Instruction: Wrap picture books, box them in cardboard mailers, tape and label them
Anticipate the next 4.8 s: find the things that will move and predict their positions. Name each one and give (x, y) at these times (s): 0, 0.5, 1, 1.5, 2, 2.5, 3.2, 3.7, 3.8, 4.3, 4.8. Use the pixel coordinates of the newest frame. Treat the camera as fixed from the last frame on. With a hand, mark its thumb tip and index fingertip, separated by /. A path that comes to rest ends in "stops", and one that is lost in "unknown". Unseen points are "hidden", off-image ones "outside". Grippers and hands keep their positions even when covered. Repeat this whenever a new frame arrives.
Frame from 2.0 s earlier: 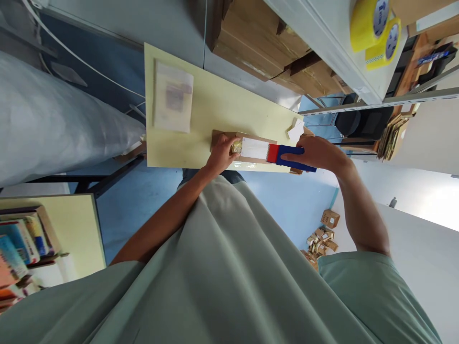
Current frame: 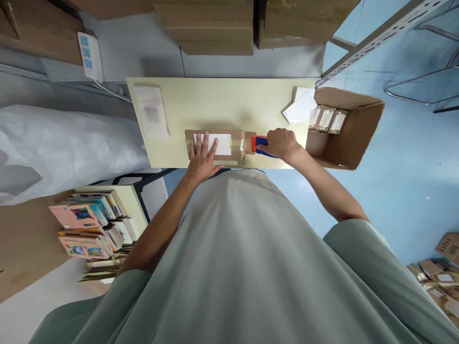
small cardboard box with white labels: (217, 146) (217, 145) (217, 144) (197, 148) (197, 148) (197, 148) (211, 143) (207, 147) (202, 142) (209, 127) (209, 131)
orange and blue tape dispenser: (266, 146) (263, 149) (260, 151) (242, 120) hidden outside outside stops
left hand: (231, 168)/(217, 138) (230, 169)/(217, 139) (224, 168)/(219, 139) (199, 140)/(210, 127) unknown

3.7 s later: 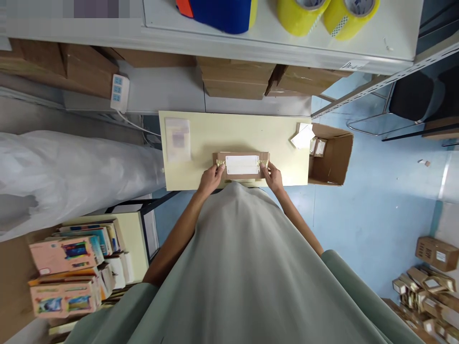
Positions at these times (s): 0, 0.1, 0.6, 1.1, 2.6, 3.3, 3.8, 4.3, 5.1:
small cardboard box with white labels: (242, 165) (244, 161) (244, 150) (241, 153) (241, 145) (240, 147) stops
left hand: (224, 163)/(223, 171) (223, 162)/(222, 165) (219, 169)/(223, 160) (215, 156)/(216, 148) (236, 159)/(237, 156) (227, 165)/(226, 161) (225, 165)/(222, 157) (184, 151)/(180, 143) (173, 146)/(168, 144)
right hand: (262, 163)/(259, 162) (265, 162)/(263, 157) (263, 162)/(262, 160) (263, 149)/(266, 147) (258, 141)/(252, 134) (259, 135)/(252, 133) (257, 140)/(251, 136) (246, 149)/(243, 145) (251, 160)/(249, 157)

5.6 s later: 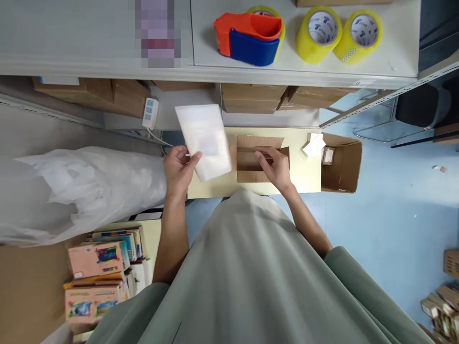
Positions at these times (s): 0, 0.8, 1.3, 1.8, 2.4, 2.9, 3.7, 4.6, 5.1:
small cardboard box with white labels: (258, 159) (268, 148) (267, 159) (267, 159) (267, 159) (267, 159) (262, 162) (263, 157) (260, 159)
book wrapped in white foam: (204, 141) (291, 168) (270, 164) (262, 153) (258, 161) (259, 164) (259, 161) hidden hidden
left hand: (200, 152)/(189, 150) (267, 170)/(267, 169) (270, 165)/(278, 154) (246, 152)/(250, 146) (243, 161)/(247, 159) (247, 164)/(250, 163) (256, 185)/(250, 158) (243, 163)/(243, 136) (238, 163)/(242, 155)
right hand: (256, 152)/(251, 149) (294, 167)/(283, 161) (275, 162)/(264, 160) (276, 151)/(271, 146) (272, 158)/(263, 156) (271, 161)/(263, 161) (266, 183)/(272, 158) (279, 164)/(287, 141) (277, 162)/(274, 157)

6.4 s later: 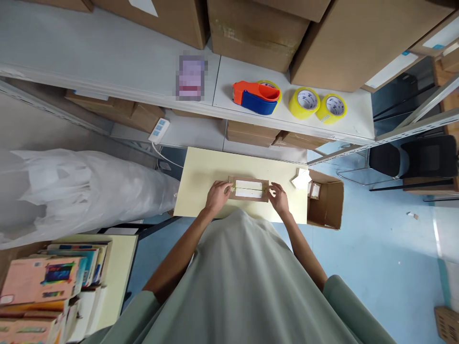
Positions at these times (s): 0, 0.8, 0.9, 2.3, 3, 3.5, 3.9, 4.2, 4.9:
orange and blue tape dispenser: (257, 97) (255, 96) (255, 97) (240, 201) (239, 204) (241, 185) (238, 184) (234, 185) (227, 186)
left hand: (229, 189)/(234, 186) (234, 138)/(242, 138) (228, 143)/(237, 142) (213, 187)/(222, 189) (214, 196)/(217, 200) (220, 185)/(219, 189) (226, 189)/(226, 191) (227, 190)/(229, 189) unknown
right hand: (267, 190)/(265, 190) (245, 100)/(257, 91) (248, 91)/(260, 93) (228, 213)/(245, 200) (228, 206)/(247, 205) (226, 187)/(249, 188) (224, 185)/(245, 186) (219, 185)/(241, 185) (213, 188)/(234, 184)

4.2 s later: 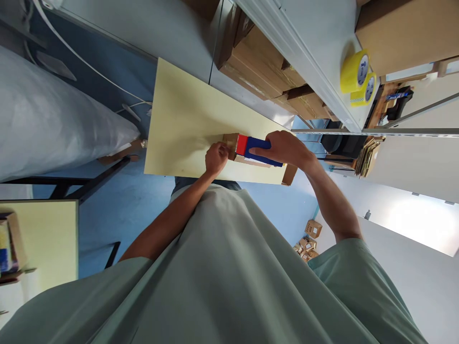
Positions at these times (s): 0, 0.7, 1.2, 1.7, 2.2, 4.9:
small cardboard box with white labels: (245, 151) (249, 152) (252, 152) (248, 153) (245, 150) (234, 145)
orange and blue tape dispenser: (257, 150) (251, 151) (266, 155) (259, 157) (256, 154) hidden
right hand: (248, 150)/(266, 152) (242, 153)/(259, 150) (260, 156)/(272, 159) (255, 157)/(262, 154) (253, 155)/(256, 152) unknown

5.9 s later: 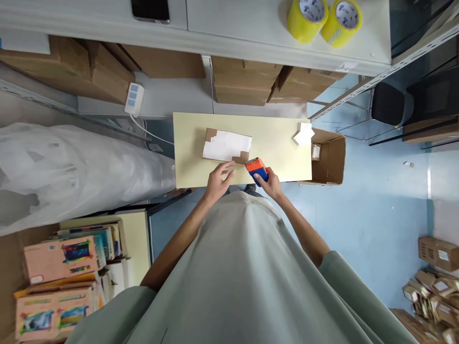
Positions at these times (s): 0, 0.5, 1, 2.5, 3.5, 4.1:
orange and blue tape dispenser: (257, 171) (274, 183) (278, 185) (280, 177) (278, 169) (281, 170)
left hand: (234, 170)/(236, 163) (274, 183)/(271, 178) (275, 184)/(275, 180) (238, 174)/(234, 174) (236, 161)/(233, 162) (241, 153)/(241, 158)
right hand: (254, 172)/(261, 175) (272, 190)/(276, 179) (275, 191)/(279, 181) (277, 181)/(285, 172) (274, 172)/(284, 168) (275, 175)/(286, 170)

